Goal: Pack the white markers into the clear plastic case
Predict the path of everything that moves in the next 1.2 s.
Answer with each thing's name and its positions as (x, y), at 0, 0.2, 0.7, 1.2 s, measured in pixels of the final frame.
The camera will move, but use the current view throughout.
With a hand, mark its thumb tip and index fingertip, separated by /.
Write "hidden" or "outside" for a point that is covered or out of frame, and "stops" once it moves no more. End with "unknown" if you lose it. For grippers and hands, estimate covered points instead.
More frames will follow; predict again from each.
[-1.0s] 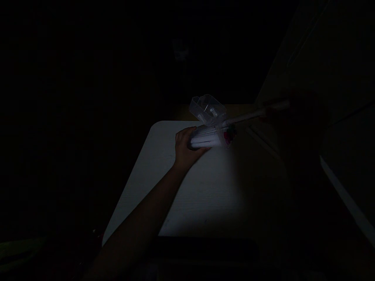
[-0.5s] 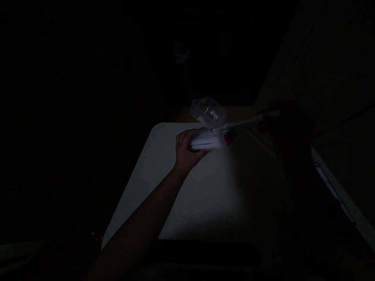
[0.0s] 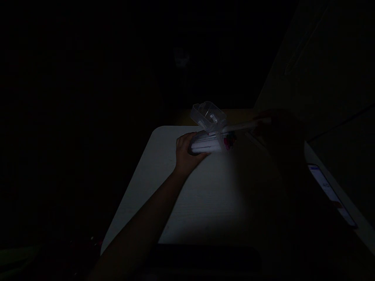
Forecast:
white marker: (239, 127) (232, 128) (223, 132) (214, 133)
right hand: (257, 123)/(256, 116) (252, 126)/(250, 118) (242, 130)/(238, 119) (232, 137)/(227, 120)

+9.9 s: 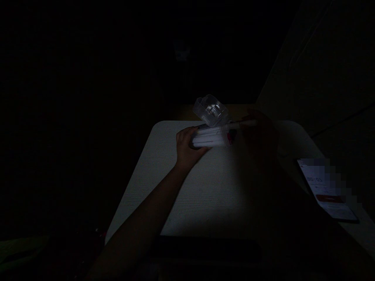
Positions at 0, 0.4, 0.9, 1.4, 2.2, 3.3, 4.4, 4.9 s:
white marker with yellow cap: (230, 126) (229, 127) (227, 128) (223, 129) (213, 130) stops
right hand: (243, 126)/(246, 110) (242, 128)/(245, 111) (243, 127)/(241, 113) (241, 128)/(238, 115) (236, 136)/(227, 120) (241, 132)/(244, 113) (234, 143)/(239, 133) (242, 138)/(251, 126)

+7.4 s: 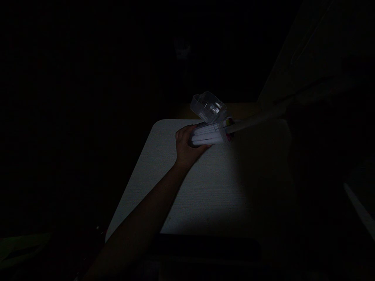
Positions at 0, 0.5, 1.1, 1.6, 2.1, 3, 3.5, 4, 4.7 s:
white marker with blue cap: hidden hidden (244, 122) (232, 125) (224, 129) (219, 129) (214, 130) (211, 129) (209, 126)

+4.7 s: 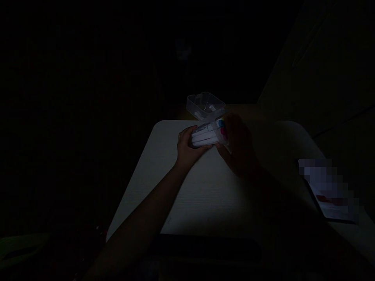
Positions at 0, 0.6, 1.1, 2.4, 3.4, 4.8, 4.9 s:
white marker with yellow cap: hidden (215, 116) (215, 114) (212, 114) (212, 114) (207, 114) hidden
white marker with blue cap: (208, 129) (206, 122) (207, 115) (204, 115) (204, 116) (200, 116) hidden
left hand: (211, 146)/(197, 127) (210, 146)/(198, 128) (211, 148)/(205, 132) (211, 151)/(210, 139) (212, 150)/(210, 139) (210, 149)/(207, 138) (210, 147)/(207, 136)
right hand: (216, 144)/(223, 118) (221, 141)/(222, 115) (226, 139)/(225, 118) (226, 109)/(225, 108) (230, 110)/(229, 100) (223, 118)/(230, 83) (223, 122)/(222, 93)

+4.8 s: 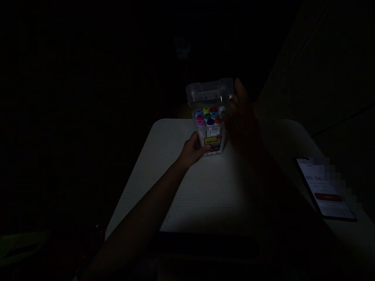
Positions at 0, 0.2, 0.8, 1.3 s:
right hand: (222, 115)/(229, 80) (222, 119)/(221, 90) (222, 122)/(217, 100) (220, 126)/(213, 107)

